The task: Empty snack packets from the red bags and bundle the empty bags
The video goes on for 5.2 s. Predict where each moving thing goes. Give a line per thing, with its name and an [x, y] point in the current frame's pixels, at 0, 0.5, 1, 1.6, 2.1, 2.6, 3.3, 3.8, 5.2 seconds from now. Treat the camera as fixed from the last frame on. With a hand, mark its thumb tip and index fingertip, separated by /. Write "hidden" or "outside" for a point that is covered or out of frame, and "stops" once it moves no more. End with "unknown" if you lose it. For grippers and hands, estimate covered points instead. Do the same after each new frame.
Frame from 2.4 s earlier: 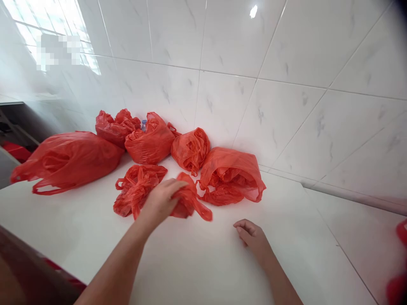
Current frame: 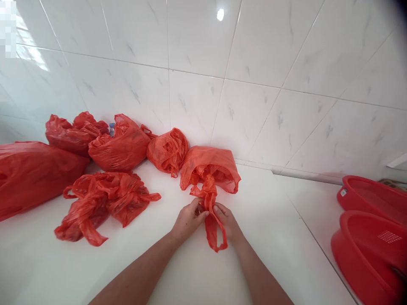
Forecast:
red plastic bag: [209, 208] [202, 207] [201, 195] [221, 208] [216, 205] [216, 208] [216, 211] [213, 207] [212, 206]
large red plastic colander: [375, 258] [375, 258] [375, 258] [375, 258] [375, 258] [375, 258] [375, 258] [375, 258] outside
small red snack packet: hidden outside outside outside outside outside outside outside [372, 292]
right hand: [215, 205]/[207, 207] [211, 217]/[210, 214] [244, 194]/[241, 196] [254, 194]/[250, 200] [221, 207]/[216, 204] unknown

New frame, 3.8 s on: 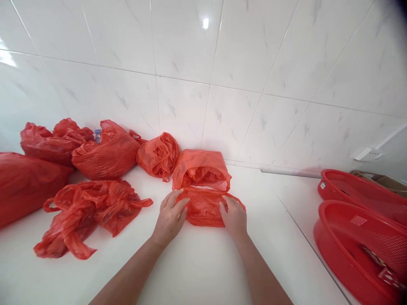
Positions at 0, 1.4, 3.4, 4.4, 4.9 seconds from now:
large red plastic colander: [367, 254] outside hidden hidden hidden
red and white patterned snack packets: [388, 277] outside hidden hidden hidden
small red snack packet: [373, 257] [345, 270] hidden hidden hidden
left hand: [183, 208]/[189, 202] [184, 202]/[178, 192] stops
right hand: [223, 203]/[222, 197] [351, 304]/[338, 268] unknown

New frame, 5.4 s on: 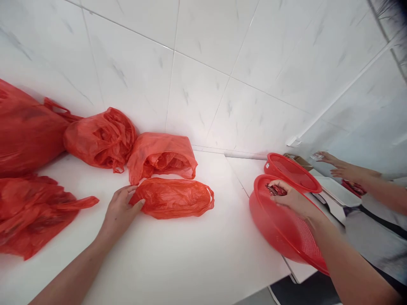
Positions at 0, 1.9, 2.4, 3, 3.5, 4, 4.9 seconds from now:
red and white patterned snack packets: [277, 190] [174, 200] stops
small red snack packet: hidden hidden hidden [254, 189] [168, 195] [183, 193] [182, 192]
left hand: [143, 198]/[139, 187] [143, 199]/[138, 187] [143, 199]/[138, 187] [143, 199]/[139, 187] [140, 201]/[139, 187] [142, 200]/[136, 184] [169, 207]/[173, 192]

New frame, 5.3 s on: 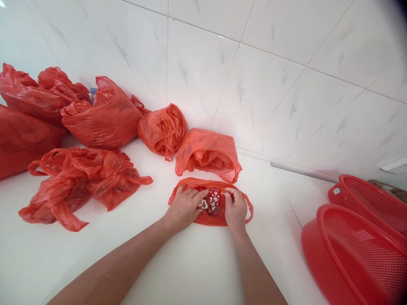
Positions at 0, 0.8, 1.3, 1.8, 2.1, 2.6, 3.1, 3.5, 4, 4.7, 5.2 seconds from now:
left hand: [198, 207]/[208, 193] [196, 209]/[209, 192] [199, 205]/[206, 191] [200, 206]/[205, 190] [199, 206]/[204, 189] [199, 206]/[203, 189] [200, 206]/[204, 189] [200, 206]/[204, 189] [199, 207]/[204, 189] [197, 207]/[205, 188] [198, 209]/[204, 186]
right hand: [229, 193]/[226, 190] [220, 196]/[217, 192] [216, 196]/[218, 189] [218, 198]/[219, 195] [221, 199]/[221, 197] [215, 199]/[219, 195] [220, 199]/[222, 195] [225, 199]/[222, 198] [208, 205]/[209, 208] [206, 198]/[205, 200] [206, 197]/[205, 202]

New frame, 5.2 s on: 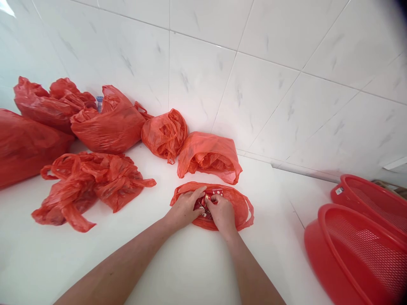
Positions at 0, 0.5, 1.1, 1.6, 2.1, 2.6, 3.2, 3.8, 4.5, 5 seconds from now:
small red snack packet: hidden hidden [224, 202] [225, 196] [223, 200] [220, 202] [217, 207] hidden hidden hidden
left hand: [200, 210]/[206, 187] [202, 205]/[201, 184] [202, 207]/[204, 186] [203, 216]/[208, 191] [201, 207]/[207, 193] [202, 200]/[202, 188] [201, 199]/[201, 187] [207, 207]/[208, 194] [190, 191]/[192, 182] [190, 188]/[186, 179]
right hand: [208, 198]/[208, 203] [210, 197]/[210, 199] [228, 197]/[228, 190] [226, 197]/[228, 189] [222, 203]/[221, 193] [222, 206]/[218, 193] [223, 199]/[224, 193] [214, 202]/[212, 208] [220, 198]/[218, 203] [247, 199]/[253, 195]

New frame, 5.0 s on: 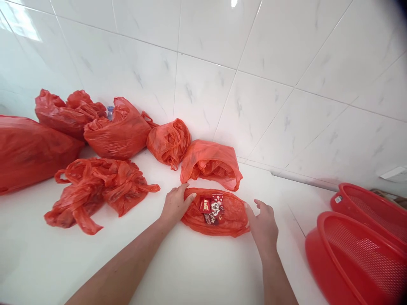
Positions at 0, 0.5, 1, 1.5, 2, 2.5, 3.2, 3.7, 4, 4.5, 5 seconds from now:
red plastic bag: [214, 213] [213, 211] [226, 209] [221, 220] [219, 213] [218, 199] [210, 215] [209, 223] stops
left hand: [193, 193]/[189, 184] [181, 195]/[183, 183] [177, 155]/[172, 140] [176, 165]/[167, 144] [204, 216]/[208, 189] [200, 183]/[203, 182] [202, 191]/[207, 192] [209, 199]/[212, 197] [217, 204]/[221, 198] [216, 208]/[218, 196] [208, 195]/[209, 199]
right hand: [248, 205]/[254, 202] [252, 209]/[256, 220] [309, 185]/[304, 187] [309, 205]/[302, 194] [242, 215]/[239, 197] [249, 189]/[246, 190] [241, 190]/[233, 208] [222, 195]/[212, 200] [219, 199]/[220, 212] [218, 194]/[218, 198] [220, 199]/[215, 197]

